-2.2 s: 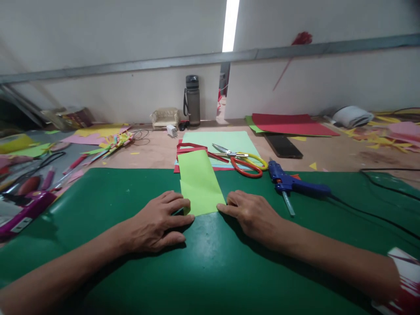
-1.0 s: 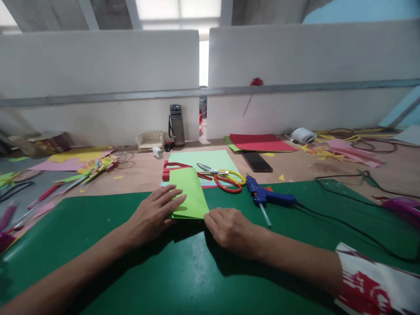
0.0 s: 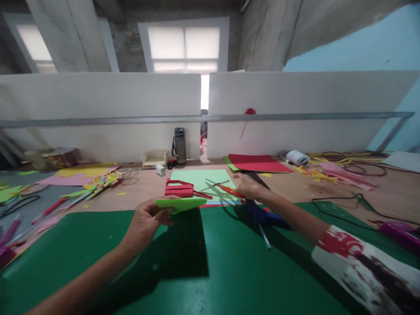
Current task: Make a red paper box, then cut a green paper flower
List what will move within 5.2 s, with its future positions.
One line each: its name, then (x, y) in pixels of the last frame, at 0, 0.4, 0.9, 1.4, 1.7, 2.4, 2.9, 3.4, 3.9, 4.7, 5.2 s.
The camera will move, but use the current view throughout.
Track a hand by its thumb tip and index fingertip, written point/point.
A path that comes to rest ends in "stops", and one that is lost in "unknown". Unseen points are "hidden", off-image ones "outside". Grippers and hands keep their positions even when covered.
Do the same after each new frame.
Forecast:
lime green folded paper: (180, 204) (173, 198) (176, 183) (185, 192) (179, 195) (175, 196) (173, 191) (177, 205) (179, 213) (186, 208) (183, 210)
scissors with red and yellow handles: (234, 191) (239, 186) (247, 175) (235, 168) (246, 197) (243, 235) (244, 240) (242, 232) (240, 242) (242, 245) (240, 253)
slim metal craft knife: (217, 184) (225, 180) (238, 170) (218, 192) stops
left hand: (175, 208)/(176, 205) (160, 187)/(162, 184) (165, 186)/(168, 181) (173, 197)/(180, 195) (171, 192)/(176, 190) (155, 191)/(157, 192) (156, 199)/(163, 197) (155, 206)/(156, 217) (164, 209)/(167, 203) (172, 204)/(174, 204) (171, 220)/(181, 206)
right hand: (230, 188)/(231, 179) (241, 192)/(238, 183) (237, 183)/(235, 178) (230, 172)/(227, 161) (246, 194)/(232, 196) (245, 257)/(229, 240) (250, 263)/(227, 234) (242, 242)/(231, 219) (240, 260)/(226, 229) (242, 267)/(227, 233) (238, 271)/(223, 235)

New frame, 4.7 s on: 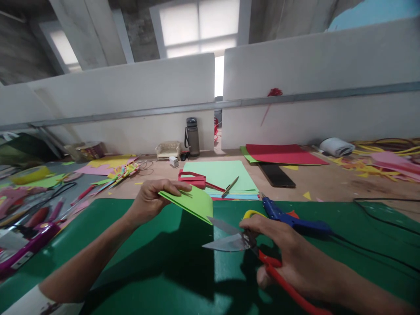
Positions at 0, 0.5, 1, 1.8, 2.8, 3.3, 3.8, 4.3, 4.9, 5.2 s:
lime green folded paper: (194, 203) (189, 205) (188, 206) (188, 207) (223, 230) (220, 230) (213, 229) (193, 230) stops
scissors with red and yellow handles: (257, 247) (253, 255) (254, 257) (250, 264) (269, 179) (253, 177) stops
slim metal craft knife: (230, 186) (230, 186) (230, 186) (230, 186) (230, 186) (230, 186) (237, 185) (225, 220) (214, 249) (214, 251)
left hand: (179, 198)/(181, 198) (177, 214)/(187, 200) (176, 215)/(185, 200) (179, 219)/(188, 205) (194, 250)/(224, 246) (193, 255)/(220, 248) (192, 251)/(212, 250) (164, 253)/(191, 250) (191, 254)/(202, 238) (186, 253)/(201, 238)
right hand: (256, 270)/(239, 232) (251, 274)/(234, 234) (249, 280)/(236, 243) (248, 289)/(235, 250) (265, 182)/(263, 174) (252, 178)/(253, 174) (236, 186)/(238, 184) (241, 210)/(236, 211) (237, 255)/(230, 252) (239, 251)/(230, 256)

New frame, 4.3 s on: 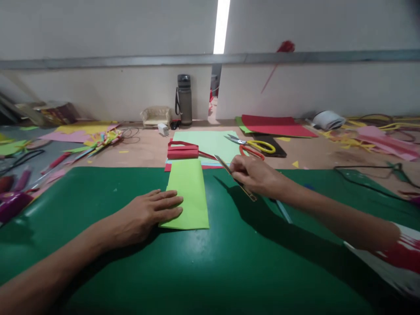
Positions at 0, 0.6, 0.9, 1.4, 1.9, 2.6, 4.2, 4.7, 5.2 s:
lime green folded paper: (188, 194) (188, 193) (187, 194) (183, 202) stops
slim metal craft knife: (235, 178) (217, 209) (215, 211) (214, 216) (212, 221) (216, 226) (216, 235) (221, 233) (226, 230)
left hand: (158, 215)/(186, 212) (186, 215)/(197, 201) (182, 214)/(196, 201) (190, 209)/(192, 209) (195, 204)/(199, 202) (198, 215)/(209, 198) (199, 214)/(209, 197) unknown
right hand: (237, 175)/(232, 176) (231, 214)/(225, 212) (232, 211)/(223, 215) unknown

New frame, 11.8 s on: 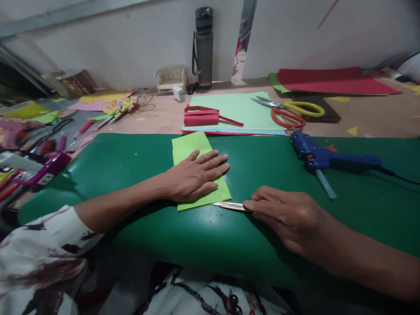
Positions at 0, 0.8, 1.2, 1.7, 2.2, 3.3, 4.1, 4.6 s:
lime green folded paper: (198, 170) (199, 169) (198, 170) (197, 170) (196, 171) (210, 176) (224, 134) (241, 143)
slim metal craft knife: (235, 206) (220, 209) (214, 210) (204, 212) (196, 217) (211, 138) (244, 107) (256, 98)
lime green paper piece: hidden hidden hidden hidden hidden (196, 149) (240, 77) (248, 83)
right hand: (256, 212)/(249, 220) (245, 212)/(234, 219) (239, 213)/(230, 221) (228, 212)/(222, 220) (229, 213)/(216, 219) (206, 148)/(210, 153) (238, 117)/(237, 118) (255, 118)/(248, 121)

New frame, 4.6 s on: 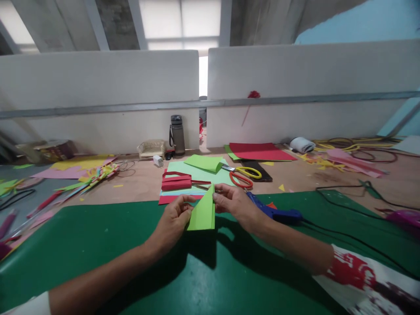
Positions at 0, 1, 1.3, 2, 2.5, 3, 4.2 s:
lime green folded paper: (203, 213) (208, 216) (207, 216) (205, 218) (198, 222) (197, 220) (208, 238)
left hand: (199, 209)/(197, 203) (199, 218)/(199, 232) (197, 223)/(200, 224) (191, 211)/(193, 208) (191, 209)/(191, 207) (188, 207)/(186, 207) (196, 213)/(198, 220)
right hand: (209, 194)/(206, 193) (217, 201)/(216, 201) (214, 198)/(216, 191) (212, 196)/(211, 209) (207, 209)/(211, 207) (209, 206)/(216, 208) (198, 222)/(206, 227)

